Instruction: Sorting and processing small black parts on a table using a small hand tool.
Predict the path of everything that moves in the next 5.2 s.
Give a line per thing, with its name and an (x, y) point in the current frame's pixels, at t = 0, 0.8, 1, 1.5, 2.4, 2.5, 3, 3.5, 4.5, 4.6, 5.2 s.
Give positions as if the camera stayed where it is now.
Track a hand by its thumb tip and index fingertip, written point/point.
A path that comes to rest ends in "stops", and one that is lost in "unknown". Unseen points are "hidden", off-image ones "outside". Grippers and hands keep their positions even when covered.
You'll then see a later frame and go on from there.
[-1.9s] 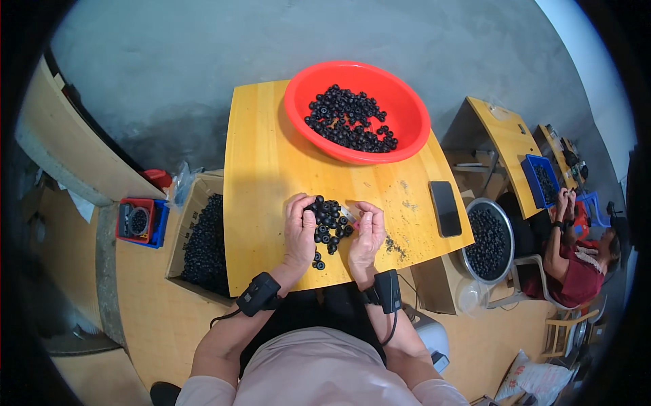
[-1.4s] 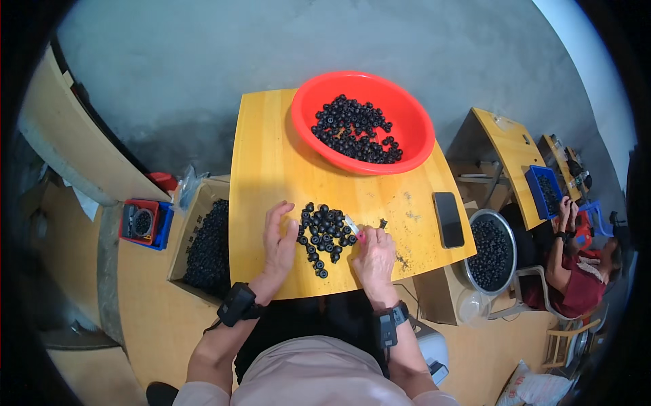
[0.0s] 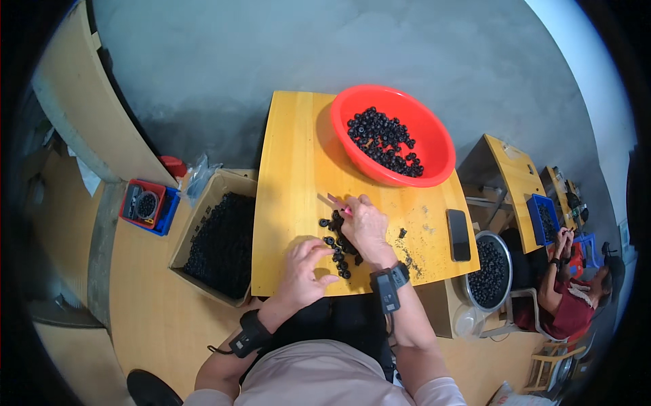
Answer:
pink-handled knife: (343, 208) (357, 256) (364, 252) (395, 280) (386, 323) (384, 324) (389, 322) (398, 319) (384, 337) stops
bunch of small black parts: (338, 235) (350, 229) stops
small black round part: hidden hidden hidden (369, 281) (362, 326) (361, 326) (362, 331) (366, 323) (372, 329) stops
left hand: (333, 276)/(329, 254) (326, 273)/(324, 257) (328, 278)/(326, 264) (363, 291)/(362, 280) (352, 323)/(364, 322) (353, 323)/(362, 319) (362, 333)/(363, 328) (366, 322)/(365, 324) (372, 330)/(371, 328) stops
right hand: (347, 214)/(348, 209) (359, 259)/(363, 247) (365, 254)/(368, 243) (369, 285)/(369, 272) (360, 332)/(359, 320) (359, 331)/(360, 319) (369, 327)/(363, 321) (400, 324)/(394, 306) (380, 341)/(383, 323) (375, 341)/(379, 324) (376, 338)/(376, 324)

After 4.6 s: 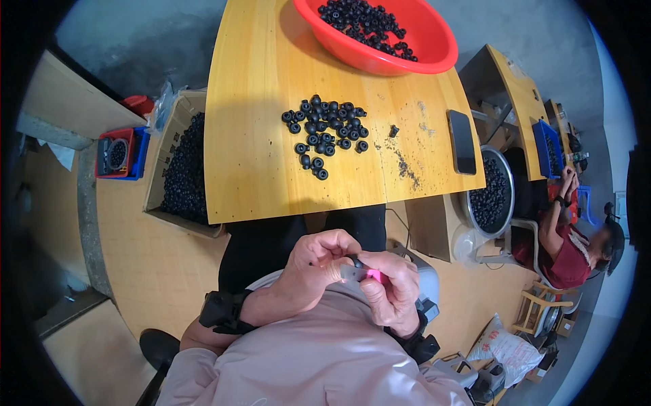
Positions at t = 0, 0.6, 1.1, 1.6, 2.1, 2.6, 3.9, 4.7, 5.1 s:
pink-handled knife: (367, 274) (367, 273) (386, 255) (352, 192) (348, 213) (376, 238) (387, 255) (372, 261) (399, 234)
small black round part: (356, 262) (352, 262) (340, 264) (192, 207) hidden hidden hidden hidden hidden
small black round part: (321, 174) (321, 174) (321, 174) (321, 174) (313, 209) (341, 242) (362, 252) (361, 248) (359, 260)
left hand: (356, 264)/(356, 260) (354, 266)/(354, 261) (338, 265)/(342, 265) (192, 208)/(193, 202) (261, 212)/(261, 201) (339, 241)/(342, 235) (363, 257)/(363, 252) (363, 258)/(364, 250) (362, 261)/(355, 260)
right hand: (361, 279)/(365, 255) (362, 275)/(362, 255) (363, 265)/(361, 241) (332, 186)/(337, 180) (312, 221)/(320, 200) (329, 254)/(336, 232) (396, 256)/(386, 230) (370, 259)/(370, 242) (384, 240)/(383, 216)

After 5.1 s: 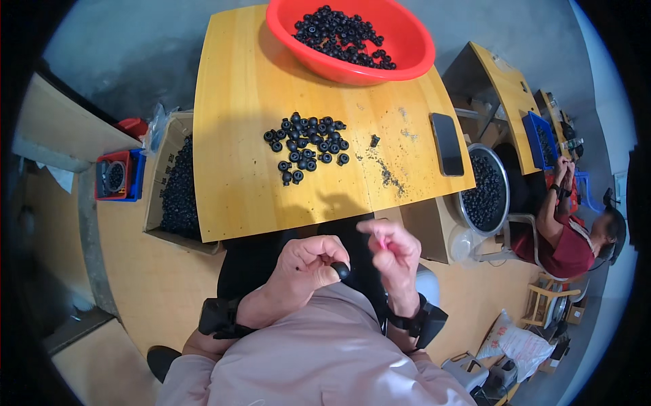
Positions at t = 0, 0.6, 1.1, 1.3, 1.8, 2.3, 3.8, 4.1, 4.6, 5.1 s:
pink-handled knife: (382, 244) (363, 253) (348, 265) (358, 207) (368, 184) (360, 266) (356, 277) (365, 221) (347, 274) (342, 190)
small black round part: (340, 271) (328, 280) (307, 274) (198, 243) hidden hidden hidden hidden hidden hidden
small black round part: (343, 159) (343, 159) (343, 159) (343, 159) (344, 176) (320, 265) (338, 267) (340, 300) (314, 272) (177, 218)
left hand: (344, 272)/(339, 271) (336, 282)/(335, 276) (305, 275)/(306, 275) (194, 250)/(214, 242) (180, 215)/(179, 202) (321, 264)/(328, 257) (340, 267)/(341, 263) (344, 289)/(338, 284) (319, 275)/(317, 269) (177, 218)/(184, 217)
right hand: (368, 250)/(366, 227) (329, 264)/(340, 270) (313, 264)/(314, 258) (339, 207)/(342, 201) (341, 183)/(349, 175) (320, 272)/(326, 251) (347, 281)/(350, 260) (371, 234)/(367, 224) (310, 280)/(318, 268) (328, 187)/(332, 183)

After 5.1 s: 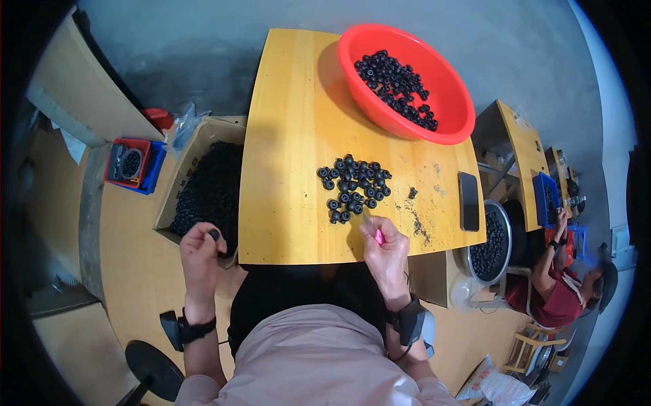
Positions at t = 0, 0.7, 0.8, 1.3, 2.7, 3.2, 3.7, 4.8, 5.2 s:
pink-handled knife: (375, 232) (379, 236) (381, 271) (396, 295) (387, 305) (389, 305) (412, 305) (404, 309) (393, 314)
small black round part: (357, 209) (357, 222) (353, 260) (368, 298) (383, 295) (382, 295) (390, 301) stops
left hand: (212, 234)/(218, 234) (295, 251)/(295, 243) (341, 266)/(341, 257) (367, 298)/(367, 291) (378, 297)/(381, 291) (379, 300)/(381, 293) (386, 305)/(385, 299) (388, 311)/(382, 302) (390, 312)/(383, 301)
right hand: (363, 229)/(367, 225) (359, 231)/(361, 218) (356, 266)/(358, 251) (359, 303)/(363, 287) (381, 308)/(387, 288) (383, 308)/(386, 290) (386, 311)/(397, 294) (401, 315)/(405, 297) (388, 318)/(395, 303)

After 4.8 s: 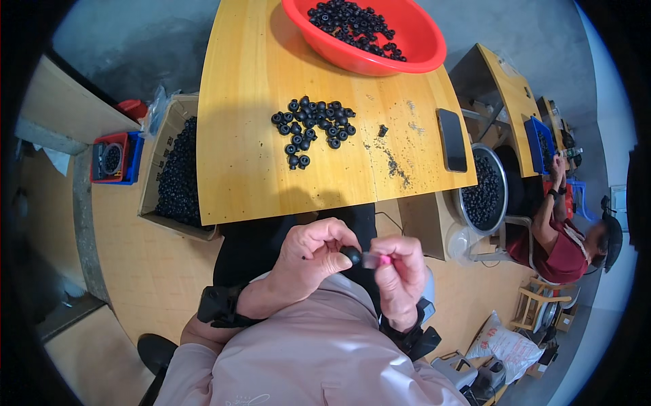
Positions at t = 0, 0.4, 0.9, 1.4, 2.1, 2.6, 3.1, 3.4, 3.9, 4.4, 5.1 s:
pink-handled knife: (378, 260) (366, 266) (392, 201) (352, 261) (318, 166) (347, 243) (371, 249) (387, 238) (360, 259) (384, 208) (322, 190)
small black round part: (350, 256) (351, 253) (352, 282) (317, 259) hidden hidden hidden hidden hidden hidden hidden
small black round part: (304, 160) (304, 160) (304, 160) (304, 160) (310, 202) (316, 237) (334, 250) (343, 252) (344, 247) (337, 262) (225, 228)
left hand: (357, 262)/(352, 252) (359, 263)/(353, 251) (354, 274)/(350, 267) (325, 265)/(322, 260) (181, 189)/(179, 179) (307, 236)/(316, 232) (336, 254)/(339, 248) (346, 256)/(347, 252) (346, 256)/(349, 249) (351, 269)/(346, 270) (221, 227)/(230, 230)
right hand: (375, 266)/(378, 244) (360, 271)/(367, 253) (391, 218)/(393, 208) (314, 267)/(322, 255) (310, 172)/(316, 161) (305, 258)/(318, 229) (331, 259)/(335, 241) (368, 245)/(363, 223) (354, 262)/(358, 241) (381, 213)/(378, 204) (303, 188)/(306, 190)

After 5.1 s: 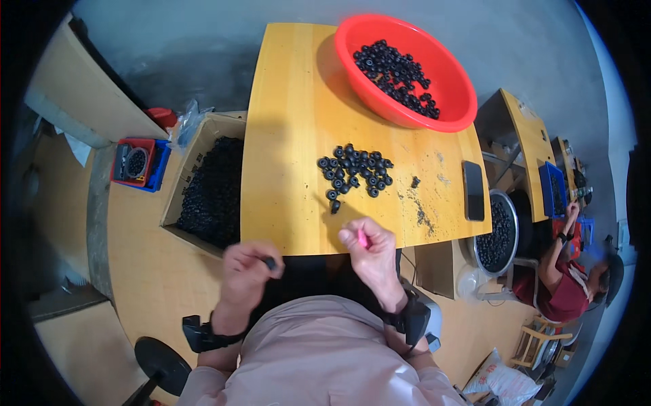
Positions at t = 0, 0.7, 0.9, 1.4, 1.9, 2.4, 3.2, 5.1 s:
pink-handled knife: (360, 234) (365, 261) (382, 285) (404, 281) (393, 301) (403, 250) (353, 217) (414, 298)
small black round part: (335, 206) (339, 265) (353, 288) (373, 295) (384, 291) (386, 317) (251, 241) hidden
small black round part: (332, 195) (332, 195) (332, 195) (332, 195) (332, 195) (332, 195) (332, 195) (386, 296)
left hand: (269, 263)/(274, 265) (316, 270)/(326, 258) (351, 288)/(358, 279) (372, 297)/(372, 290) (384, 297)/(382, 289) (383, 313)/(382, 304) (250, 241)/(256, 240) (382, 293)/(386, 294)
right hand: (342, 232)/(345, 234) (328, 279)/(337, 253) (347, 299)/(351, 275) (374, 296)/(375, 288) (391, 302)/(395, 285) (408, 262)/(407, 254) (338, 216)/(340, 216) (383, 304)/(388, 286)

